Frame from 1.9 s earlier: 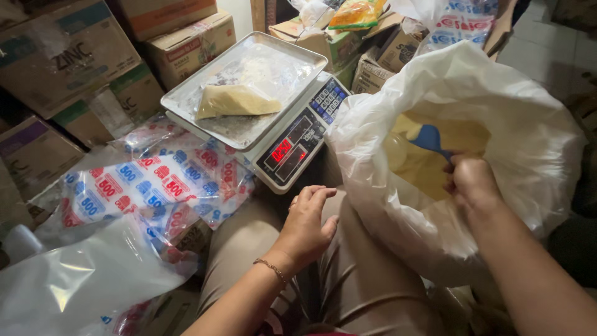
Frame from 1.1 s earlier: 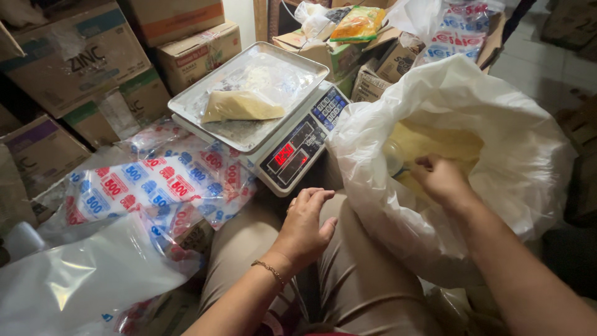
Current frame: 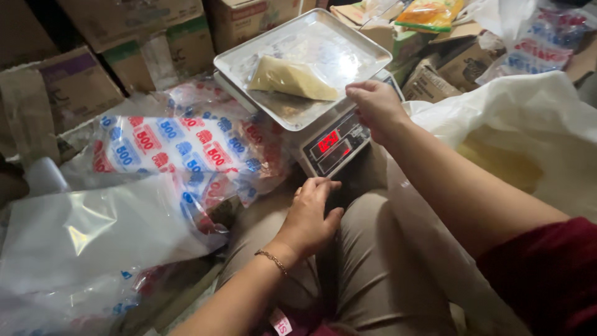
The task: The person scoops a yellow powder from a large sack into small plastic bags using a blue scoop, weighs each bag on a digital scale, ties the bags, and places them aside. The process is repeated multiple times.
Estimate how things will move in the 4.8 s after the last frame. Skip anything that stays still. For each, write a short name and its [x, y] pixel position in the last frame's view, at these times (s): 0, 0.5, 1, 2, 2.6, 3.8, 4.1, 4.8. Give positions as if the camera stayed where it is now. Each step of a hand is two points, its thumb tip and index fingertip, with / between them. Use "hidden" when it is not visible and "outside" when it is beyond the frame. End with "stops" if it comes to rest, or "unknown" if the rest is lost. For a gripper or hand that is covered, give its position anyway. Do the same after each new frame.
small clear bag of yellow powder: [290, 78] [292, 76] [307, 63] [400, 183] [408, 230] [453, 261] [452, 255] [454, 260]
left hand: [340, 211]/[337, 184] [328, 205]/[324, 179] [321, 202]/[316, 179] [443, 150]/[440, 142] [480, 230]/[471, 212] [499, 252]/[496, 219] [502, 240]/[491, 227] [486, 290]/[501, 238]
right hand: [347, 91]/[344, 89] [333, 72]/[335, 69] [318, 6]/[318, 15] [467, 157]/[456, 152] [498, 213]/[492, 205] [546, 280]/[537, 276] [585, 253]/[589, 235] [514, 242]/[500, 243]

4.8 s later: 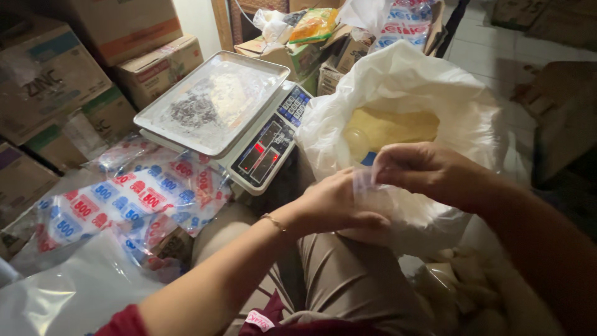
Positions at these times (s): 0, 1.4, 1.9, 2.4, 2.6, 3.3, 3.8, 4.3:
small clear bag of yellow powder: [373, 217] [376, 229] [368, 212] [357, 214] [352, 215] [335, 218] [360, 220] [369, 216]
left hand: [383, 226]/[383, 181] [372, 199]/[380, 207] [367, 174]/[375, 184] [322, 179]/[327, 165] [328, 185]/[338, 178] [347, 148]/[355, 160] [383, 199]/[388, 181] [380, 191]/[375, 197]
right hand: [382, 179]/[377, 184] [387, 175]/[383, 176] [337, 203]/[333, 188] [300, 191]/[293, 183] [290, 193]/[285, 185] [333, 185]/[324, 177] [366, 166]/[359, 179] [392, 141]/[386, 161]

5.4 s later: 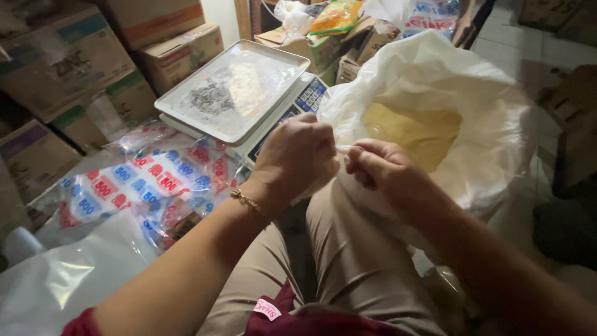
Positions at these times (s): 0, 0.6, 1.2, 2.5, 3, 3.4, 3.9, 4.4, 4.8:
small clear bag of yellow powder: [322, 174] [364, 122] [348, 191] [385, 228] [386, 225] [395, 226] stops
left hand: [333, 155]/[327, 152] [294, 88]/[306, 89] [342, 136]/[344, 142] [377, 180]/[375, 181] [389, 183]/[390, 182] [393, 188]/[387, 182] [394, 187]/[379, 179] [392, 196]/[386, 181] [393, 196]/[382, 185]
right hand: [354, 152]/[347, 165] [290, 137]/[276, 134] [350, 142]/[346, 141] [386, 186]/[385, 175] [395, 190]/[403, 172] [401, 190]/[409, 172] [397, 195]/[404, 175] [407, 198]/[399, 189] [400, 198]/[398, 194]

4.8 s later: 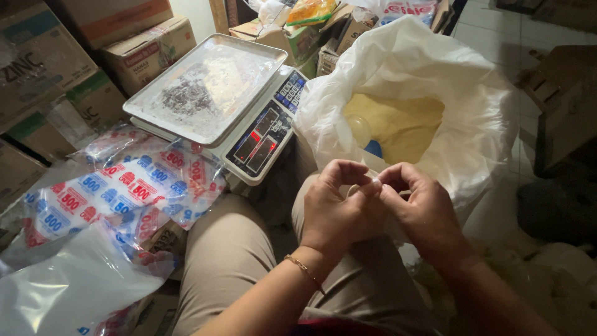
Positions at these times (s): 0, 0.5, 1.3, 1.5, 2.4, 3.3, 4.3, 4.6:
left hand: [372, 187]/[361, 176] [367, 180]/[363, 170] [369, 177]/[371, 174] [372, 184]/[373, 180] [373, 192]/[374, 181] [387, 189]/[371, 181] [386, 188]/[371, 177] [381, 191]/[373, 183]
right hand: [380, 189]/[377, 185] [383, 184]/[380, 179] [371, 184]/[384, 183] [377, 185]/[389, 180] [383, 183]/[378, 195] [390, 176]/[396, 193] [390, 172]/[388, 174] [393, 170]/[395, 171]

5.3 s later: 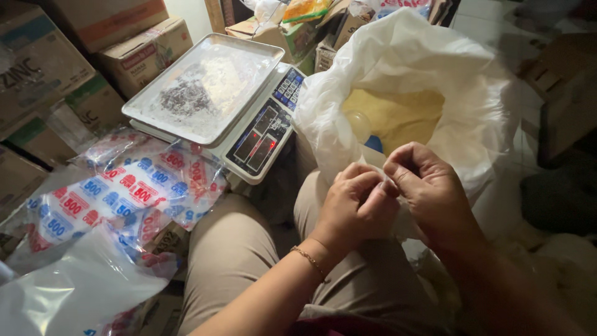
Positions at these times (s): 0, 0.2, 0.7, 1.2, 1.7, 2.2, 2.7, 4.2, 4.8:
small clear bag of yellow powder: [388, 213] [387, 214] [390, 211] [396, 212] [396, 215] [403, 199] [450, 212] [559, 301] [558, 290]
left hand: [384, 190]/[389, 188] [380, 185]/[384, 185] [384, 189]/[386, 188] [392, 200]/[394, 199] [389, 200]/[389, 198] [415, 225]/[402, 173] [451, 193]/[441, 191] [507, 257]/[496, 267] [510, 240]/[499, 257]
right hand: [390, 165]/[389, 168] [383, 163]/[381, 168] [385, 175]/[380, 184] [393, 163]/[390, 189] [387, 163]/[389, 189] [434, 135]/[443, 159] [469, 203]/[433, 193] [529, 308]/[530, 299] [505, 273]/[501, 262]

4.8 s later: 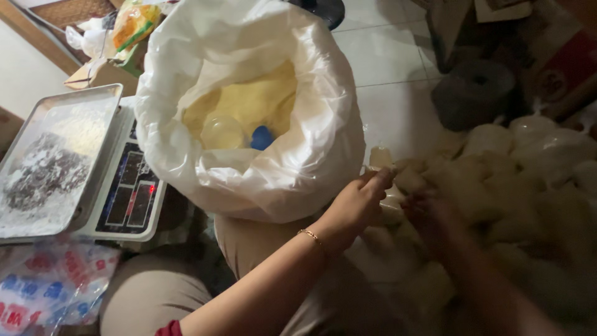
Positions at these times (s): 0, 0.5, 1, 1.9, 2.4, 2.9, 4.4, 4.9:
red and blue printed pack of plastic bags: [47, 285] [47, 285] [47, 285] [13, 307] outside outside outside outside
small empty clear plastic bag: hidden hidden hidden hidden hidden [9, 272] [107, 217] [144, 222]
left hand: [386, 170]/[393, 187] [334, 148]/[364, 148] [204, 187]/[226, 170] [71, 275]/[65, 271] [8, 287]/[16, 277] outside [100, 201]/[107, 216] [114, 196]/[128, 200]
right hand: [415, 195]/[412, 185] [393, 144]/[385, 130] [275, 135]/[270, 119] [116, 249]/[108, 243] [57, 258]/[43, 259] [28, 264]/[54, 266] [105, 225]/[110, 221] [126, 209]/[135, 215]

